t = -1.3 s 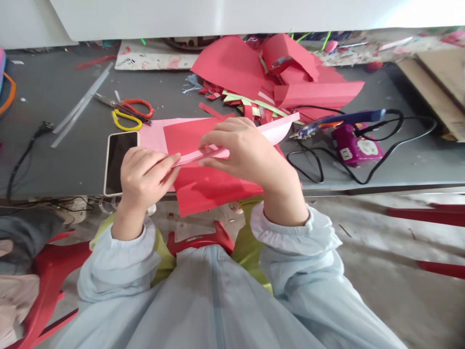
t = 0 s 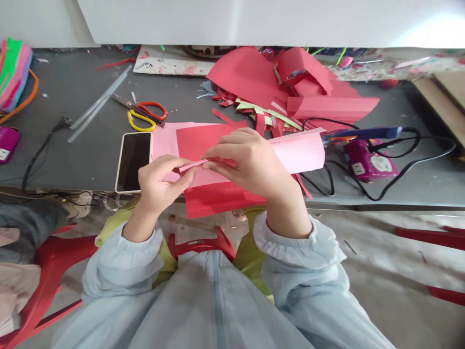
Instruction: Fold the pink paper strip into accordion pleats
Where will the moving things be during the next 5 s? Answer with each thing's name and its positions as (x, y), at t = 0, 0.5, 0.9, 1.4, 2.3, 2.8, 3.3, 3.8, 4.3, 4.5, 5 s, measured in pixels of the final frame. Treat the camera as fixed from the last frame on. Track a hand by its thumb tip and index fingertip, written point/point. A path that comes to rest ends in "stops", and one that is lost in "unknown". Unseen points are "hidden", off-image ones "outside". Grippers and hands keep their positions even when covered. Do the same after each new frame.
left hand: (194, 168)/(194, 168) (198, 165)/(191, 167) (198, 166)/(193, 166) (196, 164)/(196, 160) (197, 163)/(196, 164) (208, 174)/(199, 159) (203, 167)/(195, 167) (190, 162)/(189, 161) (196, 168)/(196, 171) stops
right hand: (203, 163)/(206, 164) (206, 159)/(209, 162) (206, 159)/(209, 163) (204, 160)/(208, 164) (200, 162)/(203, 166) (211, 158)/(209, 165) (209, 160)/(209, 165) (214, 158)/(214, 162) (208, 164)/(210, 169) (210, 164)/(209, 171) (211, 161)/(210, 167)

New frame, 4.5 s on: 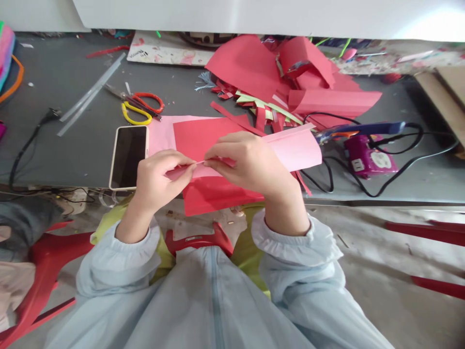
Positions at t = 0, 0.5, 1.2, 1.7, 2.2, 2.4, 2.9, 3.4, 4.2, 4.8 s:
pink paper strip: (248, 159) (247, 158) (237, 157) (227, 159) (218, 163) (216, 164) (212, 167) (208, 174) (204, 174) (201, 178)

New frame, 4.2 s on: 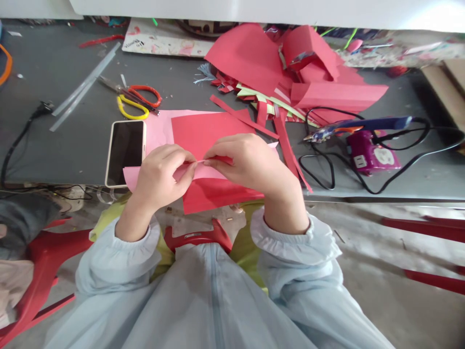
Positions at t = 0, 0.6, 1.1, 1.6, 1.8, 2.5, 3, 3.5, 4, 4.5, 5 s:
pink paper strip: (203, 171) (200, 176) (198, 176) (195, 178) (191, 179) (183, 179) (180, 180) (178, 179) (182, 178) (196, 166) (195, 155)
left hand: (195, 164)/(192, 168) (194, 166)/(193, 169) (199, 167)/(192, 168) (200, 167)/(195, 169) (200, 168)/(195, 171) (203, 168)/(198, 169) (201, 169)/(195, 173) (198, 169)/(197, 174) (214, 165)/(209, 167) (226, 150)/(221, 156) (218, 139)/(215, 145)
right hand: (208, 159)/(208, 166) (205, 164)/(207, 168) (211, 164)/(214, 167) (209, 164)/(211, 169) (208, 166)/(208, 171) (210, 165)/(211, 171) (209, 166)/(208, 172) (216, 165)/(214, 169) (220, 163)/(220, 168) (240, 150)/(233, 156) (247, 137)/(239, 141)

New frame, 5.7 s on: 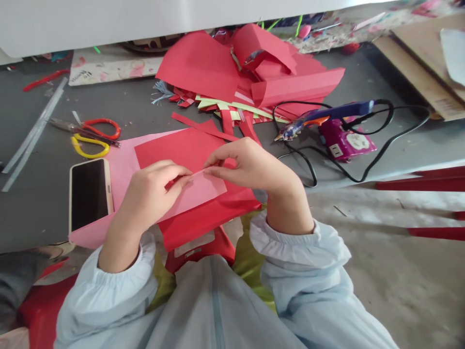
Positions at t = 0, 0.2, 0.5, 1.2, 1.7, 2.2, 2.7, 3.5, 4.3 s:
pink paper strip: (154, 206) (149, 209) (149, 211) (148, 211) (146, 211) (147, 211) (149, 210) (191, 180) (215, 173)
left hand: (189, 178)/(188, 178) (192, 179)/(188, 181) (191, 178)/(189, 184) (191, 174)/(190, 178) (191, 173)/(189, 179) (192, 173)/(191, 179) (192, 171)/(189, 176) (178, 172)/(177, 177) (158, 183)/(158, 183)
right hand: (207, 171)/(204, 175) (203, 173)/(200, 178) (202, 174)/(202, 180) (205, 172)/(204, 174) (207, 170)/(207, 175) (207, 166)/(205, 175) (200, 165)/(202, 172) (242, 131)/(252, 140) (279, 125)/(288, 135)

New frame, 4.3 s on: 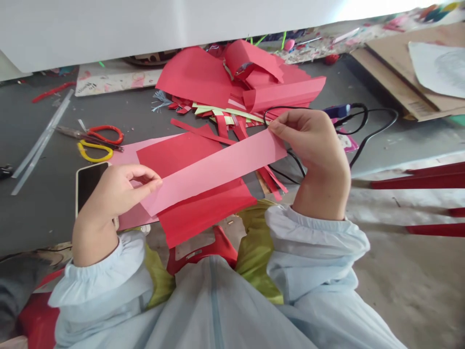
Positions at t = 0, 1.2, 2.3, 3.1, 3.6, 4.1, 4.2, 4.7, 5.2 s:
pink paper strip: (212, 172) (202, 160) (187, 180) stops
left hand: (160, 183)/(159, 183) (129, 169)/(132, 170) (181, 214)/(187, 198) (207, 222)/(197, 199) (198, 216)/(185, 199) (192, 215)/(183, 202) stops
right hand: (268, 127)/(276, 136) (268, 126)/(273, 132) (254, 166)/(241, 170) (209, 204)/(196, 189) (221, 199)/(213, 187) (248, 189)/(240, 175) (250, 188)/(242, 173) (258, 184)/(246, 174) (265, 171)/(247, 171)

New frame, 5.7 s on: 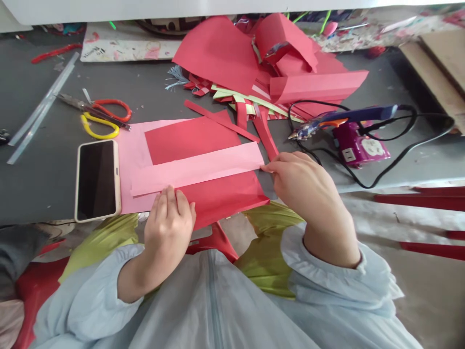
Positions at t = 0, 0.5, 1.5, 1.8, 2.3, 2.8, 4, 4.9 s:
pink paper strip: (198, 168) (197, 171) (196, 168) (197, 168) (195, 171) (193, 166) (196, 191) (206, 185)
left hand: (191, 207)/(183, 191) (167, 206)/(159, 208) (167, 199)/(150, 205) (168, 199)/(155, 191) (164, 200)/(155, 191) (152, 185)/(150, 184) (172, 189)/(167, 191) (165, 197)/(170, 193)
right hand: (279, 172)/(263, 173) (276, 173)/(262, 172) (270, 186)/(260, 169) (261, 177)/(252, 173) (213, 179)/(209, 182) (214, 161)/(211, 164) (204, 173)/(206, 174) (208, 176)/(204, 181)

